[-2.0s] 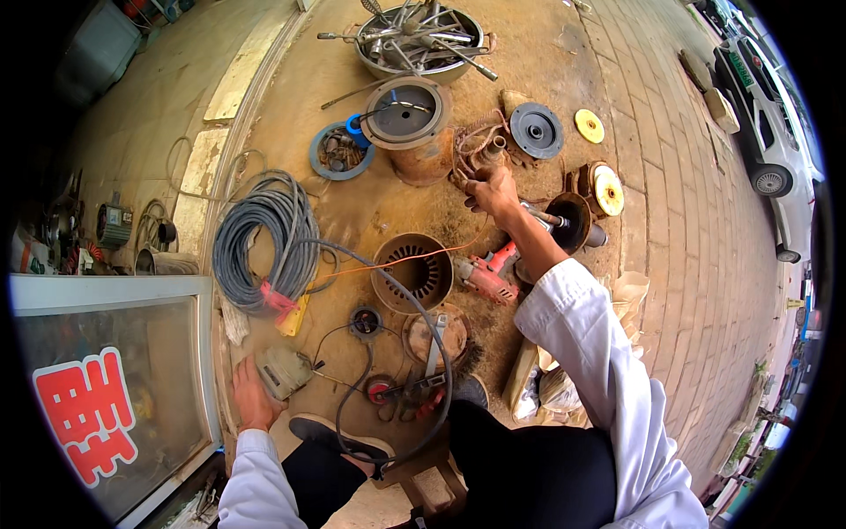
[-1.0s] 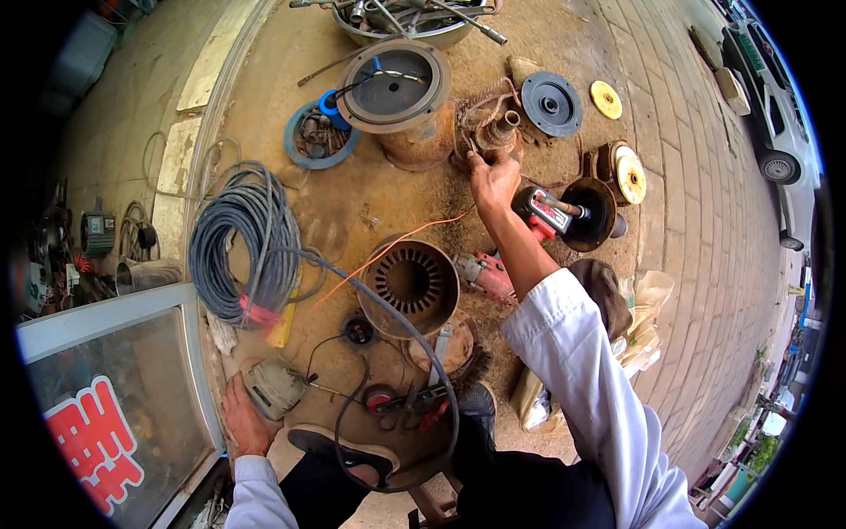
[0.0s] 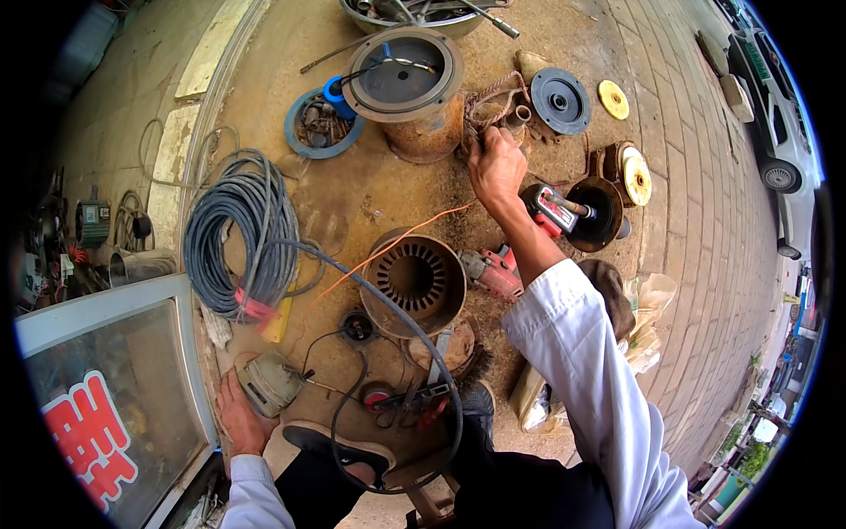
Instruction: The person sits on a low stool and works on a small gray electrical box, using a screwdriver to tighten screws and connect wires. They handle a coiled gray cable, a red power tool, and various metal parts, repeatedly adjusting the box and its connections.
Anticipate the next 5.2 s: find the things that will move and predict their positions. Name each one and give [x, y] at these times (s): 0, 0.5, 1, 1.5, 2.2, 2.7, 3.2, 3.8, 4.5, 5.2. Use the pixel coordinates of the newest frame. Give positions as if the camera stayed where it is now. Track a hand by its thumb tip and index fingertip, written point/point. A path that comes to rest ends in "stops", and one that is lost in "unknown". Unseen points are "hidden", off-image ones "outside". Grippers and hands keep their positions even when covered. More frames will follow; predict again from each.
right hand: [475, 142]/[484, 141] [476, 138]/[484, 138] [477, 139]/[484, 138] [477, 138]/[483, 139] [475, 133]/[484, 133] [478, 158]/[496, 156] [480, 140]/[486, 136] [487, 148]/[492, 149] [479, 139]/[486, 142] [480, 136]/[487, 141]

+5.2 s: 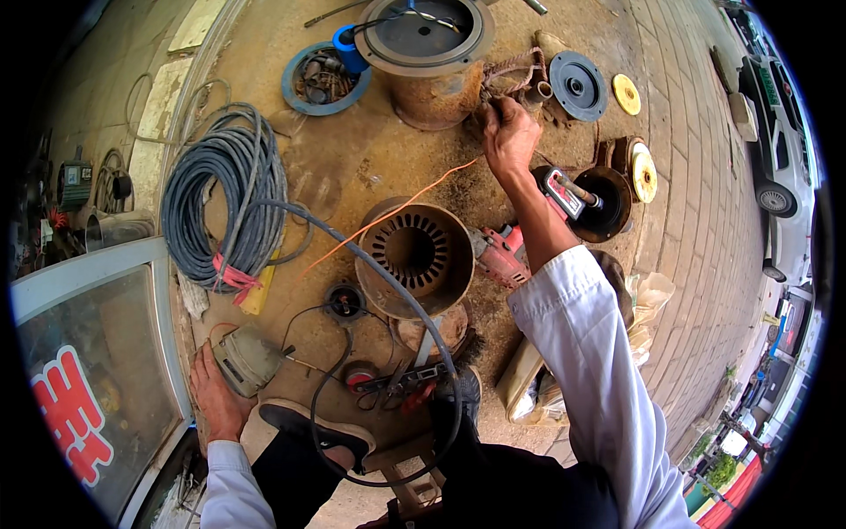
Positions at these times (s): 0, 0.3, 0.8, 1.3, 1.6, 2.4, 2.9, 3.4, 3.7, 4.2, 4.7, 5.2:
gray electrical meter box: [247, 360] [247, 359] [247, 359] [249, 357] [257, 343] [252, 341] [245, 346] [241, 342] [242, 346] [241, 346] stops
orange test lead with red clip: [393, 210] [395, 209] [394, 209] [375, 185] stops
left hand: [249, 397]/[203, 342] [249, 399]/[203, 341] [249, 399]/[203, 341] [254, 394]/[207, 339] [258, 383]/[213, 330] [256, 373]/[214, 326] [249, 382]/[204, 333] [246, 378]/[199, 331] stops
right hand: [491, 110]/[498, 115] [489, 109]/[495, 114] [487, 111]/[495, 115] [519, 144]/[525, 139] [529, 158]/[523, 128] [359, 360]/[365, 348] [365, 332]/[372, 315] [450, 302]/[446, 275] [398, 358]/[404, 344] [354, 447]/[348, 442] [381, 465]/[376, 459] [391, 375]/[377, 352]

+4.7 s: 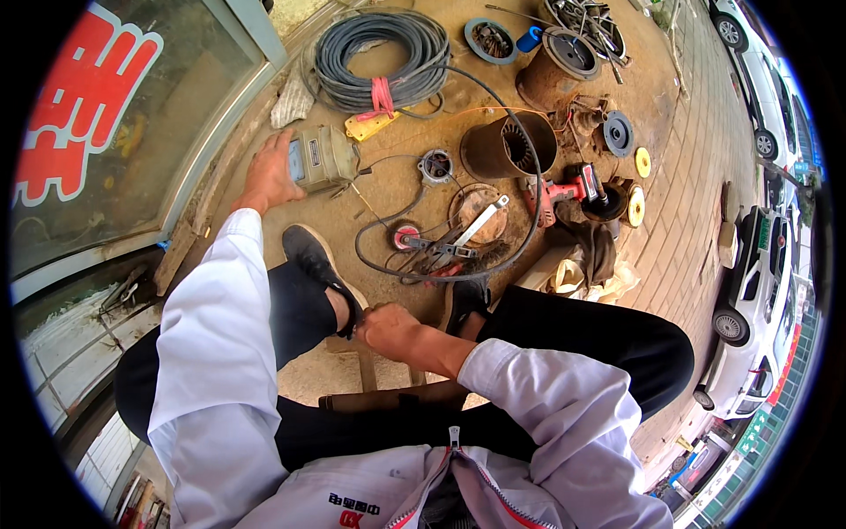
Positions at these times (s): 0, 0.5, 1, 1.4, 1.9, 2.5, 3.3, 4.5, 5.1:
gray electrical meter box: [320, 157] [318, 155] [306, 182] [311, 193] [319, 163] [317, 169] [312, 168] [328, 171] [327, 179]
black test lead: [394, 157] [394, 157] [388, 177] [421, 178] [413, 186] [415, 194] [457, 217] [613, 156] [601, 126]
left hand: [300, 195]/[290, 129] [297, 193]/[285, 128] [282, 214]/[277, 151] [285, 224]/[285, 164] [302, 200]/[282, 136] [302, 203]/[280, 145] [299, 204]/[274, 146] [308, 204]/[295, 143] [308, 212]/[297, 149]
right hand: [377, 334]/[372, 328] [423, 253]/[422, 228] [479, 195]/[479, 205] [498, 205]/[491, 205] [471, 212]/[468, 217] [489, 206]/[481, 216] [531, 191]/[530, 195] [722, 149]/[722, 155] [658, 95]/[650, 89]

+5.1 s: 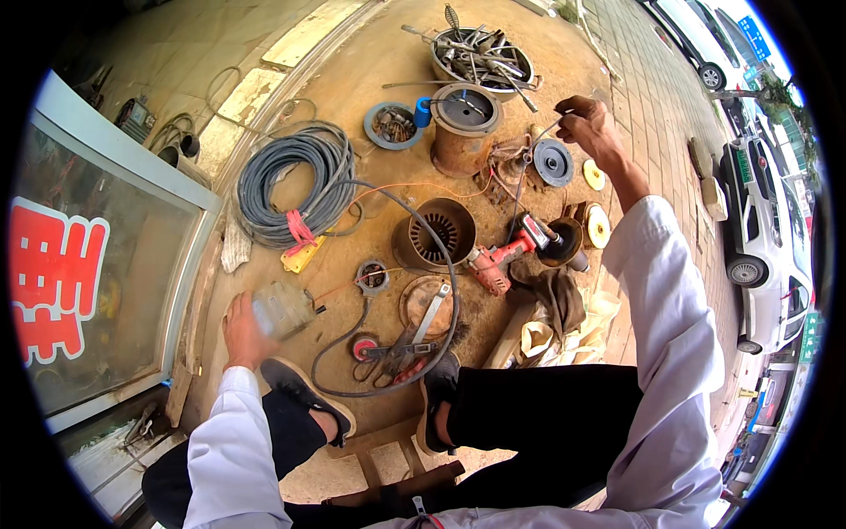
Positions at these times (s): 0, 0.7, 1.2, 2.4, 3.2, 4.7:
black test lead: [522, 172] [522, 185] [535, 189] hidden hidden hidden
right hand: [568, 113]/[559, 109] [505, 131]/[497, 120] [508, 128]/[506, 129] [358, 240]/[359, 220] [342, 310]/[340, 304] [319, 283]/[315, 278]

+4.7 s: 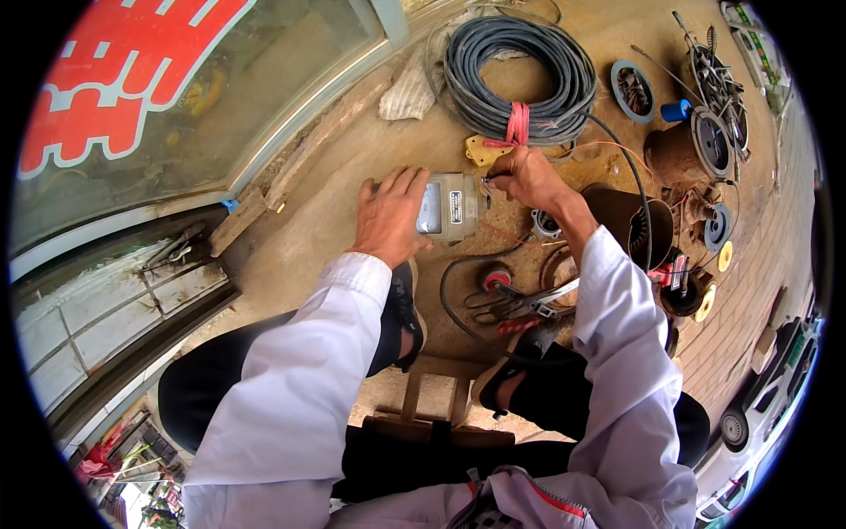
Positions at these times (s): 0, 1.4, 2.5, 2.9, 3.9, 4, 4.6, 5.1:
gray electrical meter box: [446, 206] [447, 207] [436, 206] [421, 208] [414, 210] [415, 209] [418, 208] [423, 207]
orange test lead with red clip: [611, 143] [611, 143] [611, 143] [595, 149] [595, 146] [597, 145] [597, 157] [619, 148]
black test lead: hidden hidden [709, 238] [695, 226] stops
left hand: [422, 242]/[421, 172] [423, 245]/[422, 172] [405, 246]/[405, 172] [392, 248]/[393, 171] [385, 252]/[385, 172] [386, 252]/[385, 172] [388, 251]/[388, 171] [394, 248]/[393, 171]
right hand: [493, 191]/[488, 183] [495, 224]/[491, 220] [737, 211]/[734, 213] [679, 206]/[675, 211] [680, 192]/[676, 189] [680, 191]/[676, 188] [680, 222]/[676, 224] [729, 192]/[725, 173]

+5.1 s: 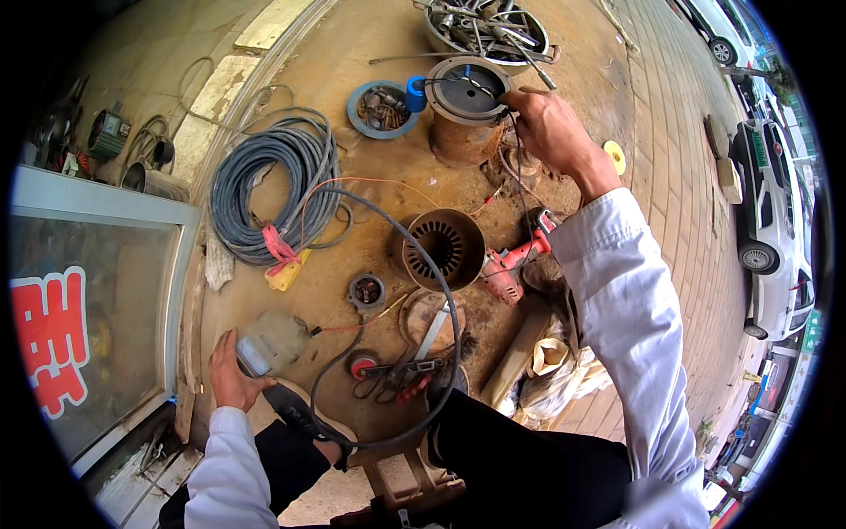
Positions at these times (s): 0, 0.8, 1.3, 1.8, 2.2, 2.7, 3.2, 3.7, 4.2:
gray electrical meter box: [271, 344] [272, 343] [274, 339] [280, 325] [222, 344] hidden hidden hidden hidden
black test lead: [520, 179] [540, 188] hidden hidden hidden hidden hidden hidden hidden
left hand: [271, 386]/[232, 332] [272, 385]/[233, 330] [274, 379]/[236, 325] [280, 363]/[246, 305] [225, 388]/[176, 318] unknown
right hand: [525, 117]/[506, 103] [513, 108]/[508, 109] [552, 208]/[539, 182] [599, 424]/[604, 402] [548, 324]/[548, 313] [243, 489]/[116, 349] unknown

